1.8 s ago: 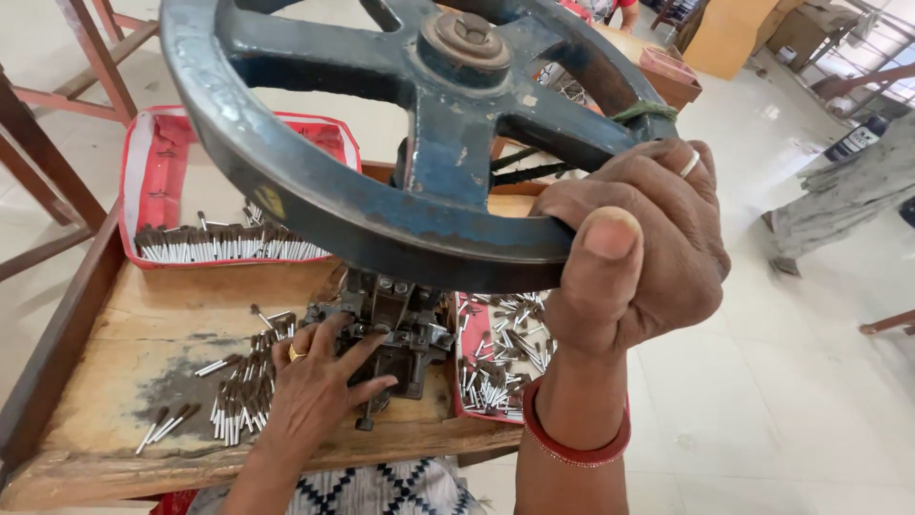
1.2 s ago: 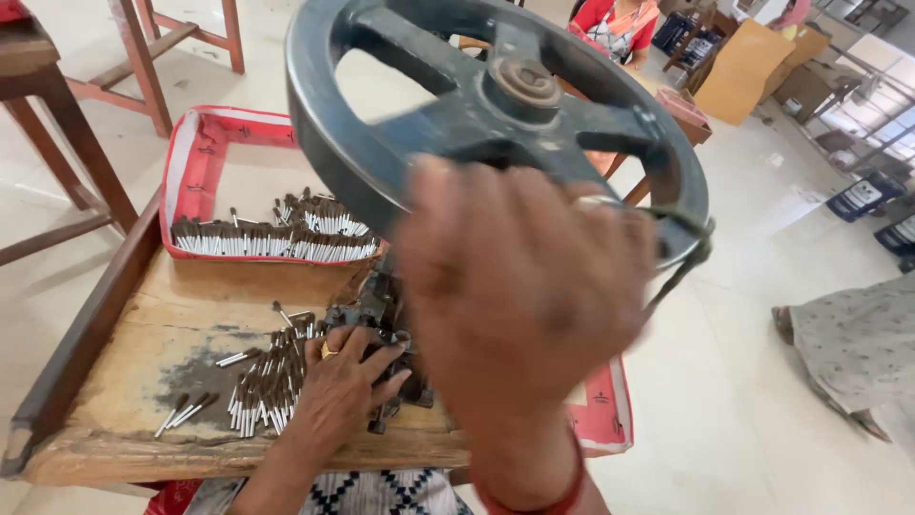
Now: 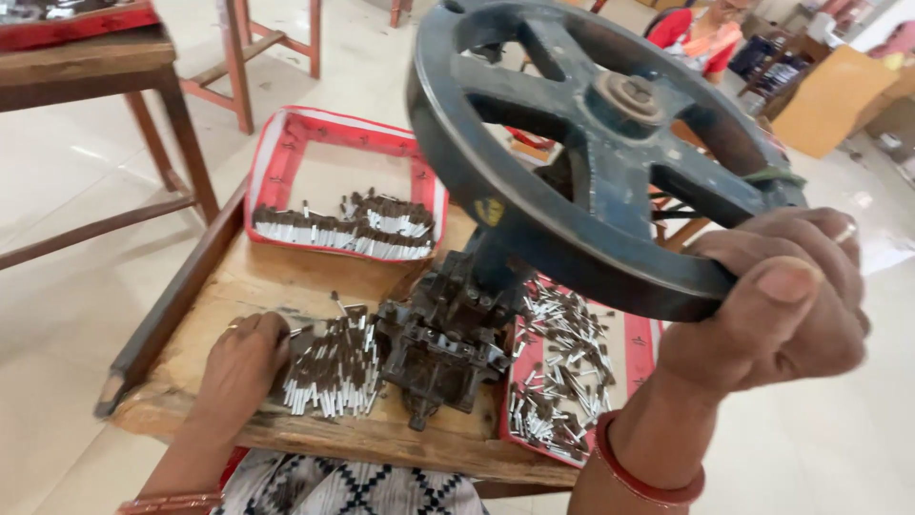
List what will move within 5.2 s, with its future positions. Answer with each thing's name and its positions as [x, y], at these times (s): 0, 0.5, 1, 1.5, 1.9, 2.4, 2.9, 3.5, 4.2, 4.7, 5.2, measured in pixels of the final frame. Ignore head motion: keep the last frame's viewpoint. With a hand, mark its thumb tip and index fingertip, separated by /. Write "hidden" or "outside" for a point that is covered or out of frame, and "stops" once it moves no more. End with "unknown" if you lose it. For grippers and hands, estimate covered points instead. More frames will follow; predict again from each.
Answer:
blue metal press flywheel: [622, 112] [614, 103] [647, 111] [666, 112] [657, 113] [619, 107] [603, 113] [617, 109] [645, 114] [636, 117] [624, 110]
small brush tip with silver ferrule: hidden [292, 329] [456, 345] hidden hidden hidden hidden hidden hidden hidden hidden
small brush tip with silver ferrule: [299, 334] [299, 334] [299, 334] [299, 334] [299, 334] [299, 334] [299, 334] [399, 346] hidden hidden hidden
left hand: [286, 342]/[278, 333] [272, 345]/[271, 339] [419, 352]/[413, 342] [464, 371]/[444, 332] [449, 395]/[449, 343] [442, 364]/[448, 330] [472, 392]/[479, 371] [389, 358]/[385, 341] [452, 397]/[451, 343] [447, 384]/[445, 345] [449, 370]/[464, 352]
right hand: [797, 265]/[693, 254] [786, 260]/[684, 247] [796, 253]/[686, 250] [805, 260]/[691, 246] [799, 255]/[692, 244] [472, 175]/[527, 214] [800, 259]/[688, 246] [799, 265]/[692, 250] [813, 266]/[694, 255] [636, 219]/[609, 252] [773, 249]/[678, 253]

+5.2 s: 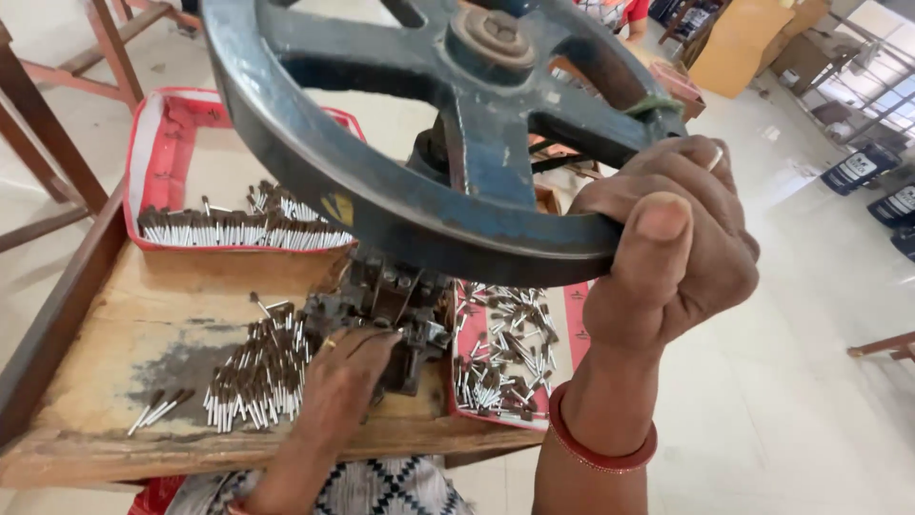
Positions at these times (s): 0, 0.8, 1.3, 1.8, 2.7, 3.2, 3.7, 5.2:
blue metal press flywheel: [489, 54] [465, 56] [490, 54] [491, 49] [478, 51] [468, 48] [493, 53] [469, 48]
small brush tip with silver ferrule: [170, 406] [174, 382] hidden hidden hidden hidden hidden hidden
small brush tip with silver ferrule: [162, 406] [162, 406] [162, 406] [162, 406] [162, 406] [193, 360] hidden hidden
small brush tip with silver ferrule: [146, 412] [146, 412] [146, 412] [146, 412] [146, 412] [146, 412] [146, 412] [124, 395]
left hand: [388, 360]/[401, 339] [180, 400]/[165, 387] [389, 348]/[369, 323] [384, 369]/[379, 329] [295, 375]/[283, 369] [209, 379]/[197, 361] [383, 349]/[370, 322] [147, 397]/[145, 394]
right hand: [652, 198]/[575, 213] [618, 216]/[552, 195] [651, 198]/[575, 201] [581, 198]/[536, 215] [682, 217]/[612, 222] [634, 212]/[581, 209] [658, 202]/[575, 209] [663, 203]/[605, 211]

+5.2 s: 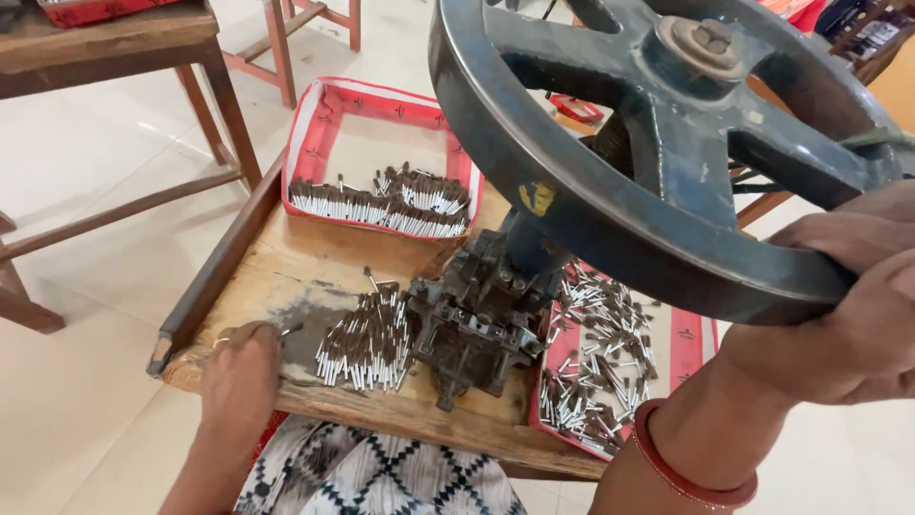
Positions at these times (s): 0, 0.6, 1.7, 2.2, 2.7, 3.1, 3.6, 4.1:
blue metal press flywheel: [691, 66] [740, 73] [678, 92] [686, 83] [693, 75] [739, 96] [710, 184] [784, 110]
left hand: [290, 339]/[287, 336] [494, 334]/[485, 326] [484, 353]/[487, 328] [484, 394]/[472, 386] [335, 370]/[310, 358] [336, 367]/[309, 362] [319, 367]/[307, 366] [350, 361]/[345, 354]
right hand: outside/[815, 256] outside/[799, 247] [677, 216]/[662, 239] unknown

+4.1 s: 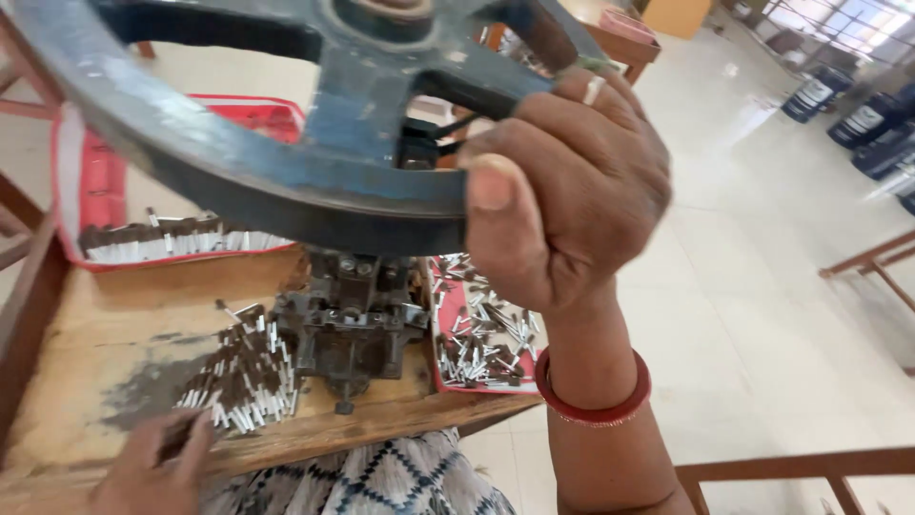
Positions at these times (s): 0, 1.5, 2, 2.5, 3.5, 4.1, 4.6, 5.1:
blue metal press flywheel: [379, 21] [324, 8] [315, 33] [338, 27] [361, 19] [341, 14] [331, 3] [324, 33]
left hand: [206, 418]/[199, 413] [342, 358]/[353, 327] [419, 375]/[413, 350] [142, 419]/[127, 417] [368, 372]/[341, 320] [345, 377]/[339, 334] [388, 354]/[385, 334] [133, 413]/[124, 408]
right hand: [472, 160]/[468, 162] [89, 146]/[266, 223] [461, 219]/[460, 204] [470, 234]/[464, 214] [522, 191]/[495, 197] [216, 199]/[348, 249] [458, 182]/[466, 191] [469, 213]/[471, 211]

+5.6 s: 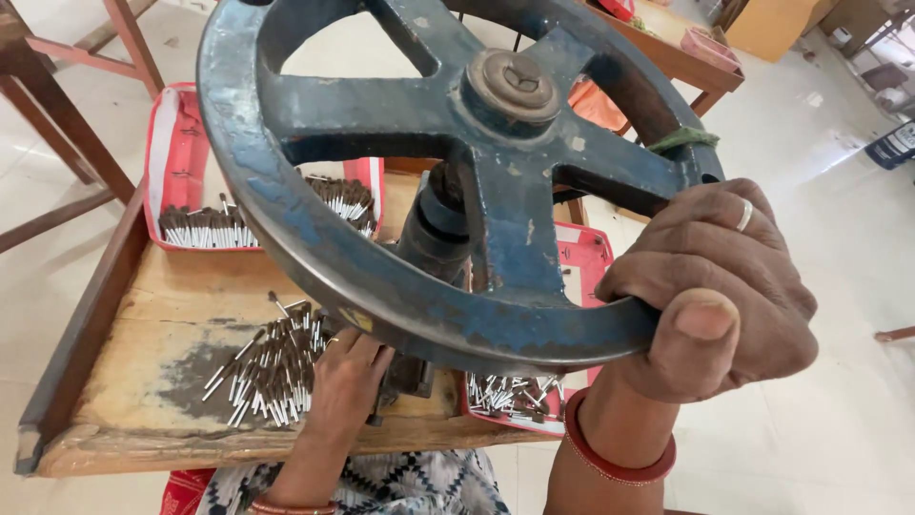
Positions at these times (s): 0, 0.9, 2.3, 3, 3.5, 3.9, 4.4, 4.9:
blue metal press flywheel: [509, 100] [454, 106] [499, 99] [493, 104] [496, 106] [507, 82] [504, 98] [514, 97]
left hand: [386, 347]/[381, 332] [396, 368]/[393, 335] [407, 350]/[384, 335] [403, 381]/[390, 337] [416, 377]/[429, 345] [241, 391]/[233, 385] [380, 351]/[374, 341] [406, 383]/[384, 343]
right hand: [722, 303]/[616, 273] [222, 265]/[367, 294] [716, 320]/[618, 280] [535, 297]/[531, 316] [722, 293]/[623, 276] [687, 284]/[622, 269] [739, 291]/[636, 276] [751, 300]/[628, 266]

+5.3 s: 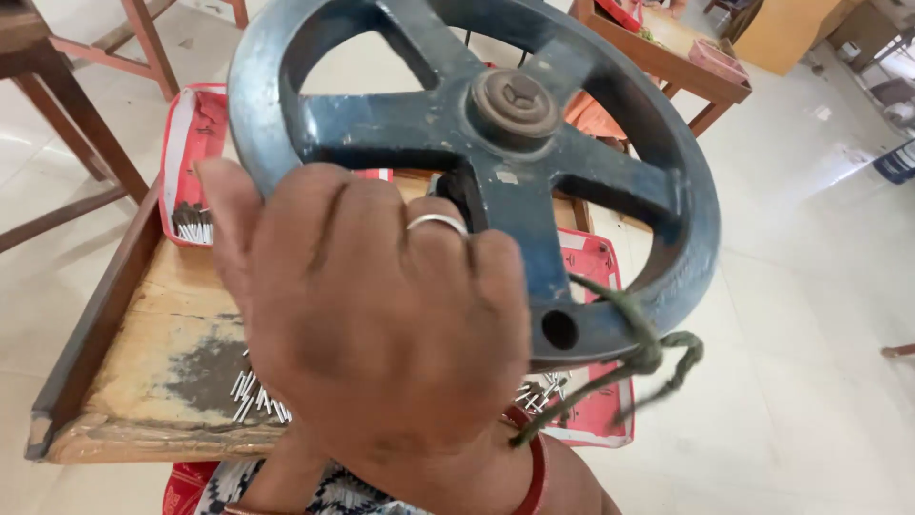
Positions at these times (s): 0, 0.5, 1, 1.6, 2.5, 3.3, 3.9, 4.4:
blue metal press flywheel: [512, 112] [516, 115] [538, 118] [525, 105] [525, 112] [549, 122] [538, 116] [524, 113]
left hand: [403, 376]/[396, 349] [472, 414]/[477, 395] [252, 348]/[244, 343] [408, 373]/[391, 334] [404, 380]/[399, 342] [434, 405]/[427, 389] [248, 378]/[239, 361] [392, 368]/[389, 340]
right hand: [287, 203]/[395, 297] [737, 316]/[634, 287] [590, 300]/[635, 291] [717, 305]/[619, 274] [652, 304]/[574, 307] [626, 337]/[643, 299] [572, 314]/[622, 294] [728, 326]/[624, 280]

